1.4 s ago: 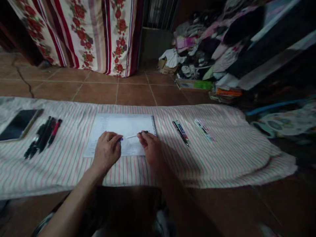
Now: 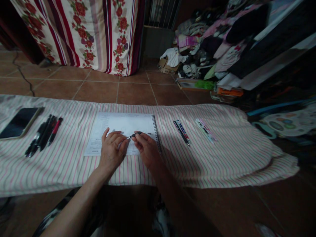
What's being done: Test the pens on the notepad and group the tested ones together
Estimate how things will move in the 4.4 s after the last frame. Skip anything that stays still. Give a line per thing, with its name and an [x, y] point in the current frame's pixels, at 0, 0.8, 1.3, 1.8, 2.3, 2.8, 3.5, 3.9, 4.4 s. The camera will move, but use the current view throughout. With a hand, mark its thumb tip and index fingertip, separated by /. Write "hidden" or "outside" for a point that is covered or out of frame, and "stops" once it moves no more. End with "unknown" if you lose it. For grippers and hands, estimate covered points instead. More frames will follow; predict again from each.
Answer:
purple pen barrel: hidden hidden hidden [106, 139] [106, 139] [106, 139] [115, 139] [115, 137] [114, 139]
black pen top section: [135, 134] [143, 132] [152, 132] [156, 132] [156, 133] [155, 136] [152, 136] stops
thin white ink refill: [128, 138] [131, 137] [133, 135] [135, 136] stops
left hand: [126, 140]/[128, 141] [125, 139]/[127, 139] [126, 136]/[128, 135] [128, 135]/[131, 136] [128, 135]/[131, 133] [125, 136]/[125, 131] [115, 140]/[115, 135] [115, 137]/[116, 135] [113, 140]/[117, 136]
right hand: [136, 134]/[136, 133] [143, 132]/[143, 130] [151, 132]/[153, 131] [156, 132]/[157, 131] [157, 133]/[158, 131] [154, 134]/[158, 132] [152, 139]/[150, 135] [151, 140]/[151, 136] [148, 140]/[152, 138]

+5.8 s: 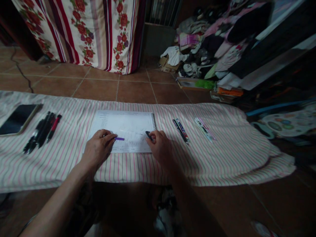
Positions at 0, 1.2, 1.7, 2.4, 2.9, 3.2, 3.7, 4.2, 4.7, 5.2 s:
thin white ink refill: [136, 133] [136, 133] [136, 133] [135, 132] [133, 129] [134, 127] [133, 125] [135, 131] [135, 128] [134, 128]
right hand: [148, 138]/[149, 136] [154, 131]/[152, 127] [144, 133]/[141, 131] [139, 134]/[138, 133] [140, 132]/[139, 133] [139, 131]/[136, 129] [136, 130]/[133, 129] [138, 128]/[136, 125] [144, 123]/[142, 122] [142, 125]/[140, 123]

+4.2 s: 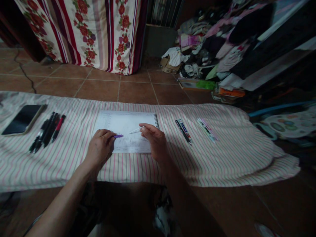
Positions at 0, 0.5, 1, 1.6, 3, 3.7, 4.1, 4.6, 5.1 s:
purple pen barrel: [117, 136] [117, 135] [119, 135] [122, 135] stops
left hand: [115, 137]/[117, 136] [115, 135]/[117, 135] [117, 136]/[120, 135] [120, 136]/[123, 135] stops
right hand: [142, 128]/[139, 126] [148, 124]/[146, 123] [145, 125]/[144, 124] [138, 128]/[136, 126] [140, 128]/[137, 126] [140, 128]/[137, 126] [139, 129]/[136, 127] [139, 128]/[136, 128] [145, 127]/[141, 125]

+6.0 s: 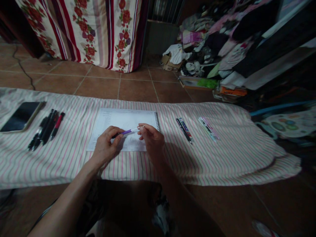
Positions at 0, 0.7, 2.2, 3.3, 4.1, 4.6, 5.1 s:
purple pen barrel: [123, 133] [123, 133] [125, 134] [107, 127] [115, 133] [116, 133] [110, 132]
thin white ink refill: [136, 129] [138, 128] [138, 130] [147, 123] [144, 124] [144, 125] [137, 135]
left hand: [122, 134]/[125, 134] [122, 135]/[126, 134] [123, 135]/[127, 135] [105, 127]/[108, 124] [115, 132]/[118, 133] [116, 133]/[117, 133] [112, 132]/[110, 133]
right hand: [141, 127]/[138, 125] [145, 125]/[141, 125] [143, 126]/[139, 127] [159, 121]/[157, 120] [156, 121]/[154, 121] [156, 122]/[153, 121] [142, 126]/[142, 125]

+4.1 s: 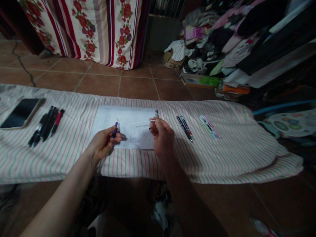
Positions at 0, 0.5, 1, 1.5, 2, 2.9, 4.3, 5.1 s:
purple pen barrel: [115, 130] [115, 130] [109, 129] [100, 128] [89, 124] [109, 131] [106, 130] [106, 130]
thin white ink refill: [144, 122] [144, 122] [137, 133] [129, 133] [129, 128] [135, 129] [147, 132] [148, 121]
tiny pen spring: hidden [116, 118] [116, 118] [116, 118] [116, 118] [116, 118] hidden [130, 129]
left hand: [115, 129]/[117, 131] [116, 131]/[117, 130] [112, 129]/[110, 130] [107, 132]/[103, 131] [101, 129]/[97, 126] [110, 132]/[111, 131] [117, 119]/[118, 120] [130, 130]/[129, 128]
right hand: [156, 119]/[154, 119] [156, 119]/[153, 118] [142, 124]/[142, 122] [134, 122]/[135, 119] [133, 119]/[135, 118] [139, 120]/[140, 119] [150, 121]/[151, 119] [159, 114]/[157, 116]

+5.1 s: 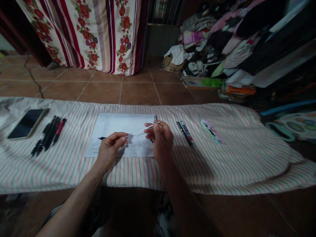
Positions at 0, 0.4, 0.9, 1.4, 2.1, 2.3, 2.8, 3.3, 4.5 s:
right hand: [155, 122]/[154, 123] [151, 123]/[151, 123] [150, 123]/[149, 124] [148, 124]/[148, 125] [137, 129]/[135, 131] [135, 131]/[134, 134] [135, 132]/[134, 134] [134, 134]/[131, 132] [132, 138]/[132, 138]

